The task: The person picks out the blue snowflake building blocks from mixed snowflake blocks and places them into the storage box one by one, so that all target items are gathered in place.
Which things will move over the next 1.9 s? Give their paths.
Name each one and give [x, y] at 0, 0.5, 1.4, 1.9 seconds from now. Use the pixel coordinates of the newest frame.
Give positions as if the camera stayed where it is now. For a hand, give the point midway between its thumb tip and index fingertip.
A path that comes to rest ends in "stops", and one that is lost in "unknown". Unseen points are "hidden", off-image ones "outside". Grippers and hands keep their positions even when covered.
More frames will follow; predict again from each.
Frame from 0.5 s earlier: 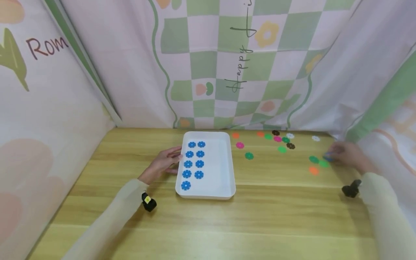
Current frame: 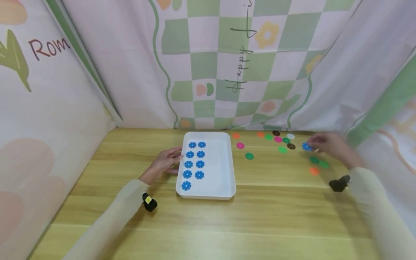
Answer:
blue snowflake block: [307, 147] [260, 150] [203, 181] [199, 187]
right hand: [316, 144] [272, 146] [215, 176] [210, 182]

